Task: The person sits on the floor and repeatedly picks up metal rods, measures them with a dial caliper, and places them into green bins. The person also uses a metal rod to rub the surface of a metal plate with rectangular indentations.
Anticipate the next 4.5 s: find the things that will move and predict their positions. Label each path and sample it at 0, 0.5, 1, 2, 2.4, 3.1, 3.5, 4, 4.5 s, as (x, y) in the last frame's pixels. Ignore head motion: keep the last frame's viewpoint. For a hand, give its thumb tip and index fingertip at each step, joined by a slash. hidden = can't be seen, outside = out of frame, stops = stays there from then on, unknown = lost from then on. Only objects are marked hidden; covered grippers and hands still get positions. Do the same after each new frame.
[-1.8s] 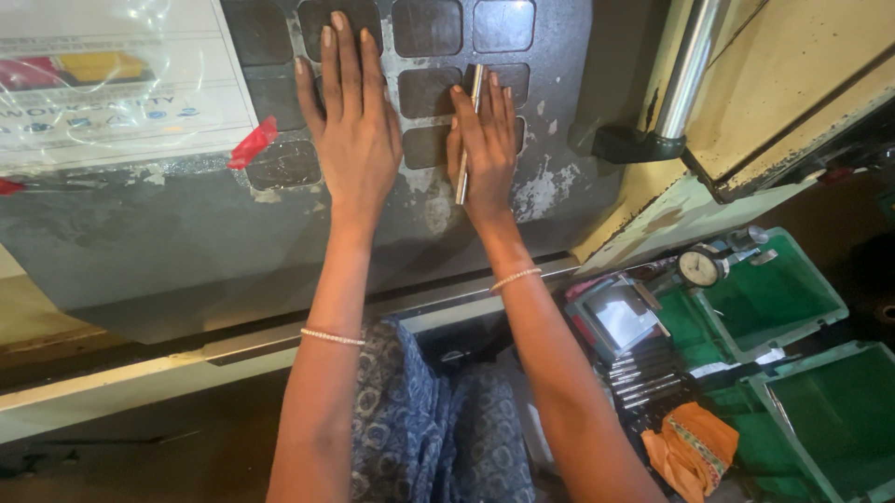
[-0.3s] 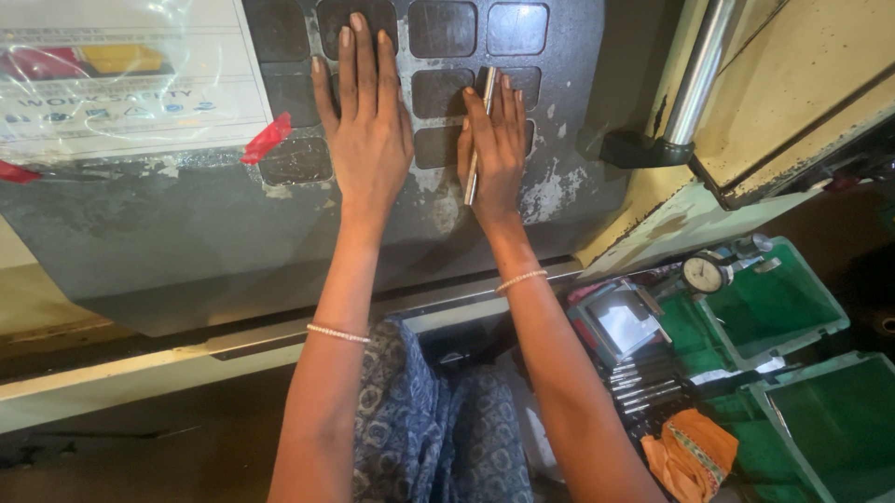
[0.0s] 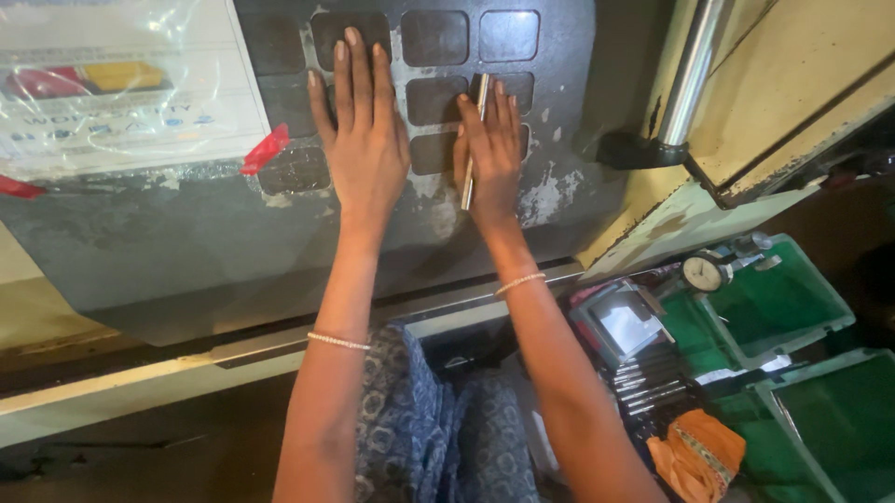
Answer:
shiny steel rod: (475, 141) (470, 149) (471, 159) (473, 160) (474, 161) (581, 250) (672, 292) (680, 312) (660, 324)
left hand: (388, 108)/(372, 49) (408, 119)/(378, 64) (427, 120)/(380, 64) (425, 118)/(381, 64) (425, 119)/(382, 65) (498, 190)/(501, 137) (690, 116)/(647, 66) (725, 74)/(702, 86) (711, 76)/(691, 86)
right hand: (465, 127)/(465, 98) (459, 139)/(462, 104) (463, 147)/(463, 114) (463, 149)/(464, 116) (463, 147)/(463, 116) (586, 226)/(577, 208) (685, 272)/(663, 263) (691, 294)/(674, 286) (673, 307)/(653, 294)

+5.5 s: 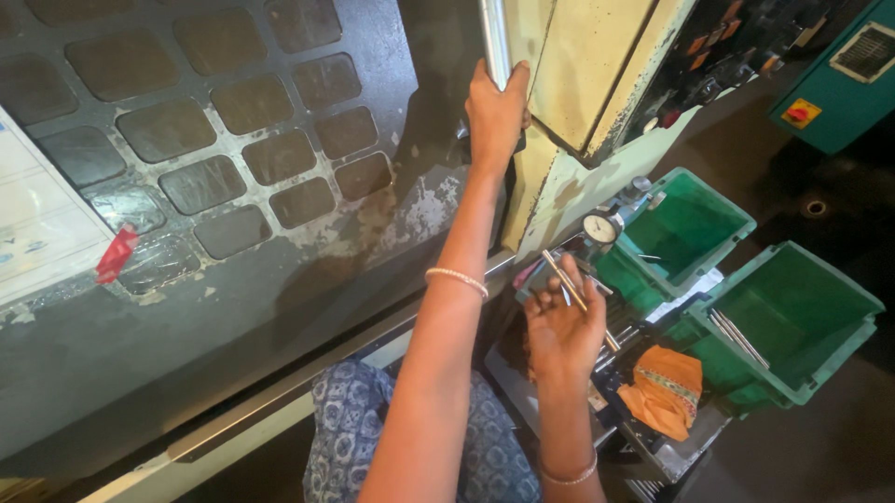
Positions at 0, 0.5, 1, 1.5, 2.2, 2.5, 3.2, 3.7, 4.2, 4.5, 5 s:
shiny steel rod: (580, 300) (577, 302) (576, 304) (576, 307) (571, 308) (569, 309) (569, 306) (566, 304) stops
right hand: (591, 283)/(566, 260) (585, 287)/(561, 262) (583, 288)/(560, 263) (583, 289)/(562, 267) (576, 290)/(562, 282) (574, 290)/(559, 284) (559, 292)/(558, 277) (555, 292)/(553, 271) (550, 291)/(547, 270) stops

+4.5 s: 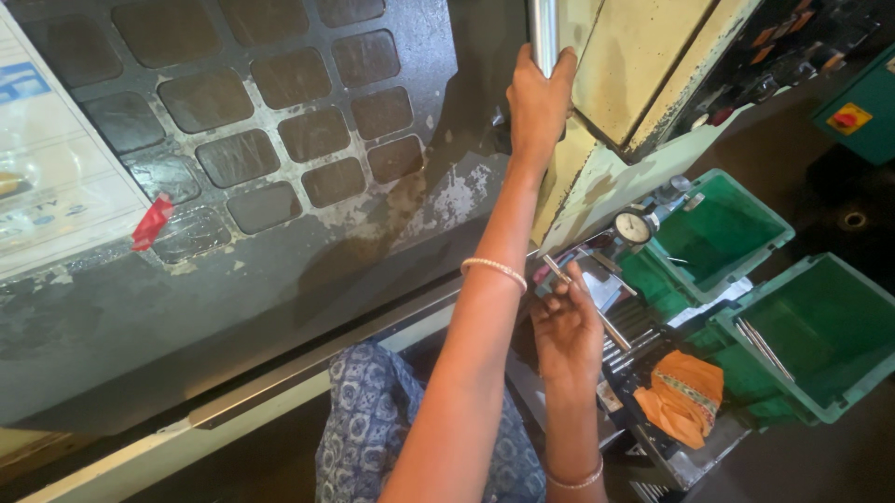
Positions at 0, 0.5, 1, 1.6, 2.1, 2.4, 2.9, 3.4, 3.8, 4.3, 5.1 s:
gray sliding machine door with grid window and handle: (264, 207) (264, 207) (264, 207) (264, 207) (262, 205) (268, 199) (372, 163) (526, 81) outside outside outside
shiny steel rod: (586, 302) (586, 302) (585, 303) (581, 302) (601, 292) (609, 267) (569, 213) (487, 158) (459, 120) (521, 86) (567, 50)
shiny steel rod: hidden hidden hidden hidden hidden hidden hidden (503, 59) (503, 59) outside outside
left hand: (570, 50)/(555, 56) (571, 51)/(557, 55) (571, 52)/(556, 58) (567, 50)/(554, 63) (556, 55)/(546, 64) (539, 58)/(528, 68) (514, 66)/(496, 80) outside outside outside outside
right hand: (575, 288)/(573, 265) (575, 289)/(572, 268) (576, 288)/(574, 269) (574, 288)/(573, 267) (616, 269)/(597, 256) (646, 229)/(622, 221) (654, 150)/(605, 155) (580, 69)/(542, 89) (534, 34)/(520, 57) outside/(614, 5) outside

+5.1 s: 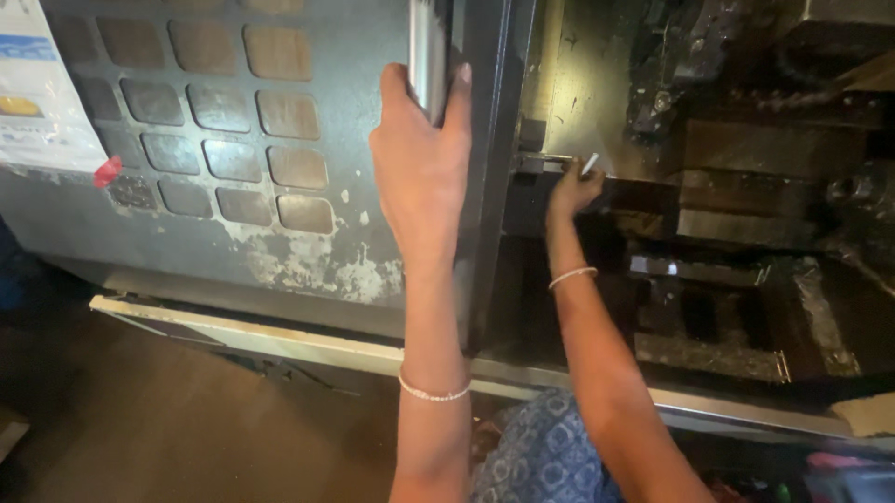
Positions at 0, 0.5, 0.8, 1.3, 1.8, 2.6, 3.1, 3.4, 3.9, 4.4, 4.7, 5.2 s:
gray sliding machine door with grid window and handle: (185, 197) (185, 197) (185, 197) (185, 197) (185, 197) (426, 267) (784, 322) outside outside outside stops
shiny steel rod: (551, 159) (629, 156) (573, 135) (584, 137) (614, 140) (614, 140) hidden hidden hidden hidden hidden hidden
shiny steel rod: (578, 179) (801, 191) (656, 134) (693, 135) outside outside hidden hidden hidden hidden hidden hidden
left hand: (465, 79)/(431, 93) (876, 46)/(769, 68) outside outside outside outside unknown
right hand: (584, 144)/(590, 150) (727, 151)/(738, 153) (611, 107)/(623, 107) (663, 99)/(670, 91) (831, 59)/(811, 78) outside outside unknown

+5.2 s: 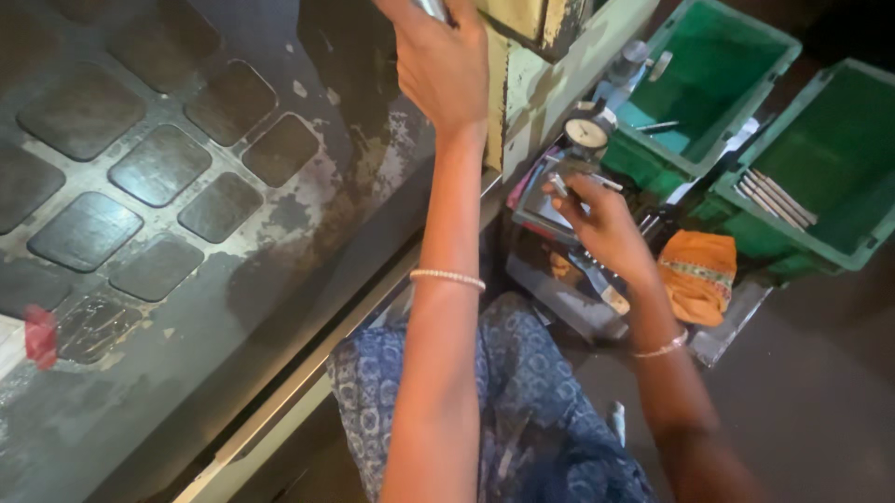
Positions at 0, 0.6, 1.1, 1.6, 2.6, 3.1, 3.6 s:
shiny steel rod: (565, 191) (556, 188) (550, 186) (550, 176) (550, 162) (580, 162) (554, 188)
left hand: outside (446, 6)/(414, 19) (451, 14)/(424, 36) (447, 8)/(420, 31) (435, 6)/(414, 23) (430, 2)/(404, 17) (446, 33)/(397, 23)
right hand: (558, 203)/(558, 191) (539, 197)/(541, 192) (534, 205)/(535, 197) (535, 194)/(538, 187) (541, 176)/(546, 169) (561, 170)/(576, 165) (558, 195)/(564, 177)

